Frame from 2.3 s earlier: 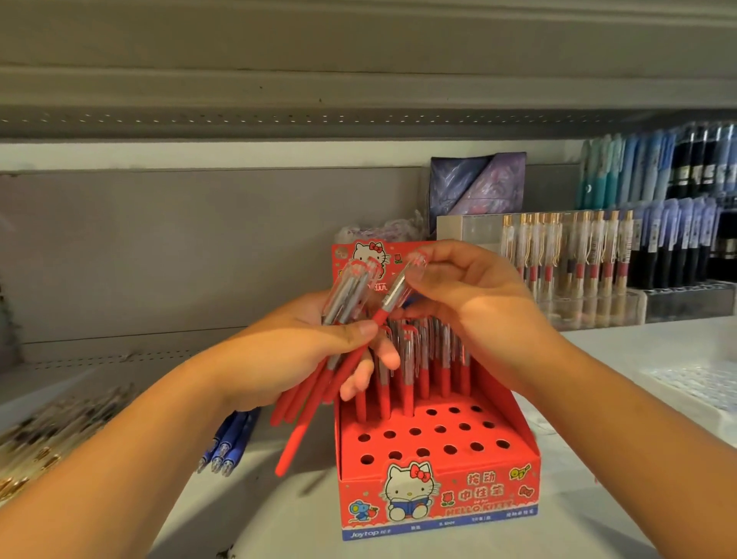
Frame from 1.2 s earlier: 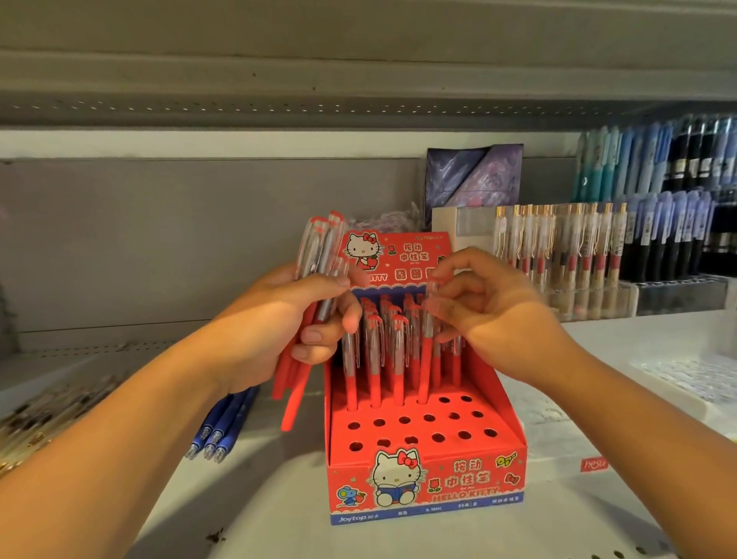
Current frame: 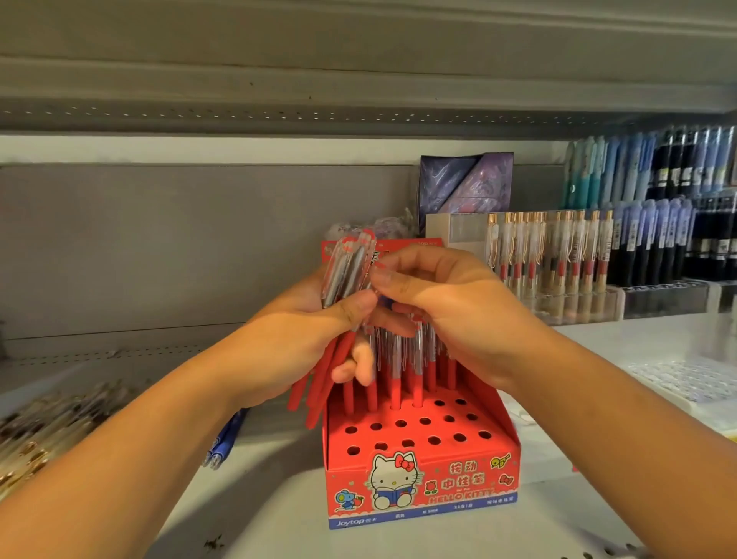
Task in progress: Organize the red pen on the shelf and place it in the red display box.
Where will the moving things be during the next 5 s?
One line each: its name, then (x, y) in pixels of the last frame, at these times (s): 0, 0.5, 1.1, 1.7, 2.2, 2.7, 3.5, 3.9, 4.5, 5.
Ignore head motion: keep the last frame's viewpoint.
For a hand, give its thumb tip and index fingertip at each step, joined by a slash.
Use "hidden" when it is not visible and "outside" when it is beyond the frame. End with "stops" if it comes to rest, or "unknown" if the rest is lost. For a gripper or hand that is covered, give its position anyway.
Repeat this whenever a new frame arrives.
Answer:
red pen with clear top: (346, 337) (436, 320) (455, 341) (443, 357) (439, 363) (439, 363) (439, 363) (439, 363) (439, 363) hidden
red pen with clear top: hidden (333, 305) (356, 325) (374, 328) (382, 335) (421, 325) (461, 352) (459, 357) (461, 347) (463, 338)
bunch of red pens: (329, 323) (312, 307) (332, 340) (338, 344) (344, 349) (341, 343) (354, 330) (354, 340) (359, 330) (353, 353)
left hand: (378, 291)/(400, 276) (356, 270)/(369, 289) (364, 328)/(374, 326) (383, 331)/(407, 311) (393, 333)/(416, 315) (391, 320)/(406, 318) (371, 291)/(376, 283) (371, 299)/(371, 283) (359, 286)/(356, 274) (334, 313)/(319, 313)
right hand: (371, 274)/(372, 275) (457, 254)/(453, 245) (457, 285)/(452, 273) (443, 313)/(435, 307) (420, 289)/(420, 270) (454, 278)/(457, 245) (472, 320)/(453, 298) (471, 335)/(451, 319) (358, 327)/(383, 307) (354, 350)/(352, 261)

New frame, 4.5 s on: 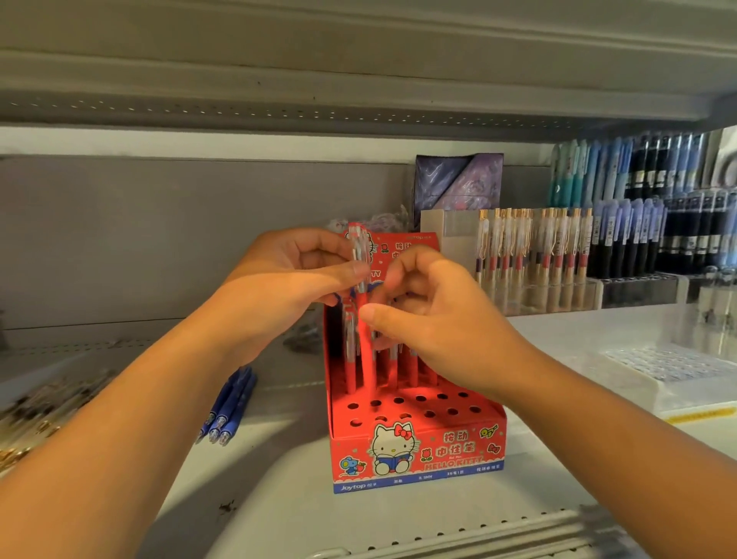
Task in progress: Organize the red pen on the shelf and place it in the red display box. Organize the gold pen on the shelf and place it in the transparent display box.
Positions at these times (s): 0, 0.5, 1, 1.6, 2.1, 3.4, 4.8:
bunch of red pens: (364, 311) (357, 333) (353, 350) (352, 363) hidden hidden hidden
bunch of gold pens: (37, 409) (37, 409) (37, 409) (37, 409) (37, 409) outside outside
left hand: (365, 271)/(361, 262) (337, 301)/(321, 301) (327, 351)/(351, 351) (334, 379)/(342, 348) (218, 404)/(224, 389) (13, 424)/outside outside
right hand: (363, 308)/(386, 290) (358, 332)/(357, 249) (353, 361)/(347, 285) (356, 372)/(342, 310) (258, 376)/(252, 314) (45, 418)/(50, 413) (68, 383)/(79, 388)

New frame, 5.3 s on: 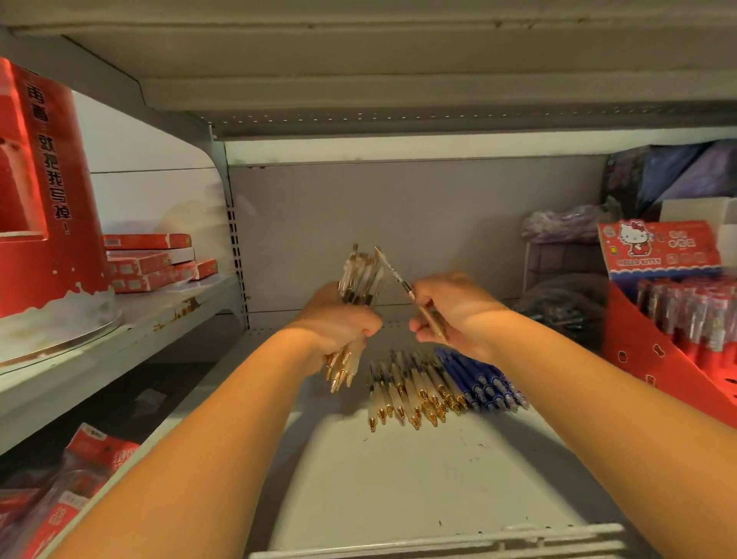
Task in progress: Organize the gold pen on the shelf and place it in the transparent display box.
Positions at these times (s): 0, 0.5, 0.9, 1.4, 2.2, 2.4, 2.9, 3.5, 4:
bunch of gold pens: (352, 317) (567, 302) outside outside outside outside outside outside outside
gold and clear pen: (411, 295) (694, 275) outside outside outside outside outside outside outside
left hand: (367, 332)/(365, 322) (628, 329)/(615, 290) outside outside outside outside outside outside outside
right hand: (416, 303)/(408, 300) (654, 277)/(632, 274) outside outside outside outside outside outside outside

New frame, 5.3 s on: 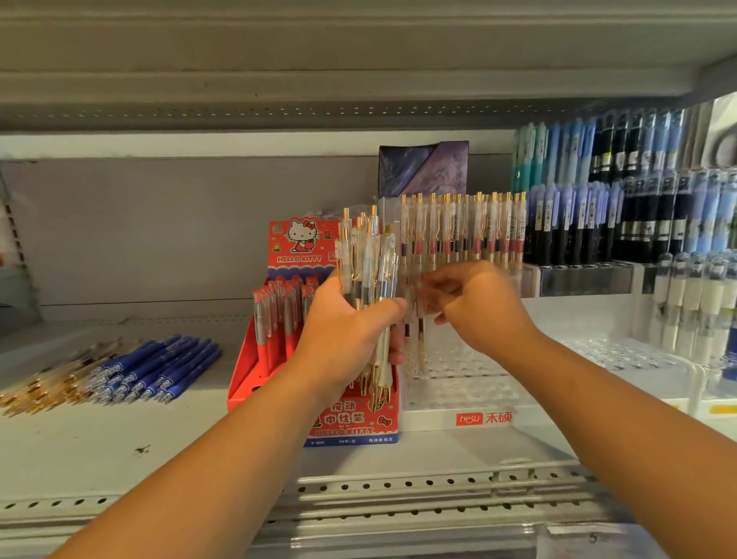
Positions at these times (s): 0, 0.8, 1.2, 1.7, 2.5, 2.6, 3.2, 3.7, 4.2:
bunch of gold pens: (368, 302) (373, 305) (369, 303) (373, 303) (390, 295) (394, 298) (393, 306) (387, 306) (385, 289)
gold and clear pen: hidden (403, 317) (440, 307) (455, 297) (444, 330) stops
gold and clear pen: hidden hidden hidden hidden hidden hidden (456, 289) (460, 301) (453, 325)
left hand: (403, 298)/(397, 277) (413, 298)/(401, 274) (403, 297)/(397, 271) (409, 297)/(404, 267) (426, 298)/(419, 263) (435, 302)/(427, 265) (420, 311)/(415, 282) (415, 310)/(408, 281) (422, 290)/(411, 261)
right hand: (424, 290)/(417, 276) (420, 279)/(416, 263) (455, 248)/(464, 232) (449, 249)/(465, 236) (433, 275)/(429, 248) (428, 275)/(421, 258) (468, 250)/(477, 235) (456, 267)/(461, 250) (449, 291)/(450, 276)

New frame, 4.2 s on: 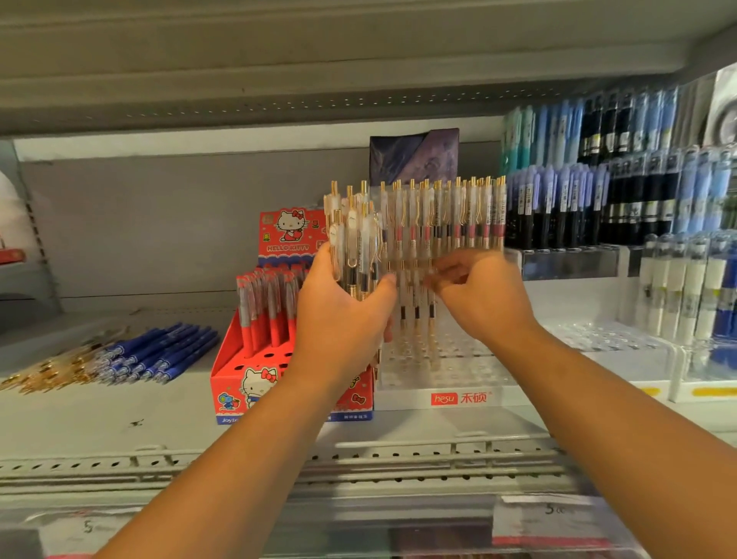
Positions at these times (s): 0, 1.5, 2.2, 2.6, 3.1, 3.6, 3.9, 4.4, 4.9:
bunch of gold pens: (355, 271) (374, 287) (378, 291) (393, 295) (381, 289) (383, 292) (384, 293) (397, 297) (385, 293)
gold and clear pen: hidden (473, 278) (475, 311) stops
gold and clear pen: hidden hidden hidden (420, 294) (475, 272) (470, 300) (469, 308) (490, 312) (490, 312)
left hand: (390, 272)/(379, 244) (406, 296)/(390, 259) (414, 298)/(393, 250) (432, 309)/(416, 264) (407, 289)/(400, 261) (411, 291)/(405, 266) (411, 293)/(405, 271) (429, 309)/(426, 286) (423, 295)/(410, 281)
right hand: (428, 275)/(431, 261) (458, 240)/(469, 231) (445, 249)/(448, 226) (412, 275)/(409, 250) (476, 247)/(477, 219) (466, 278)/(460, 256) (469, 285)/(463, 266) (432, 273)/(421, 247) (461, 252)/(447, 234)

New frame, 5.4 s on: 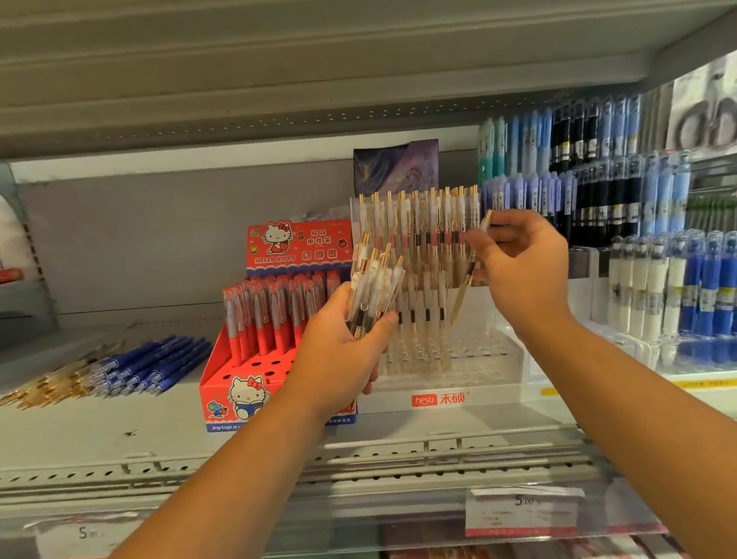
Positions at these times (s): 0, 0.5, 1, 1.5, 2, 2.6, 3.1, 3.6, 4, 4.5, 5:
gold and clear pen: (471, 270) (467, 282) (457, 311) stops
gold and clear pen: hidden hidden hidden (391, 296) (441, 279) (468, 297) (470, 310) stops
gold and clear pen: hidden hidden hidden hidden hidden hidden hidden (385, 311) (395, 315) (493, 268) (496, 280)
left hand: (390, 310)/(393, 288) (394, 312)/(394, 292) (394, 312)/(395, 291) (394, 309)/(397, 287) (385, 304)/(387, 286) (395, 307)/(393, 281) (394, 304)/(391, 281) (408, 312)/(399, 280) (377, 303)/(385, 293) (377, 298)/(384, 296) (372, 298)/(377, 282)
right hand: (472, 229)/(489, 217) (457, 248)/(475, 238) (456, 254)/(458, 266) (394, 295)/(384, 278) (453, 250)/(463, 228) (470, 277)/(465, 254) (484, 279)/(477, 263) (382, 307)/(387, 298) (412, 294)/(401, 280) (514, 237)/(514, 219) (506, 244)/(503, 226)

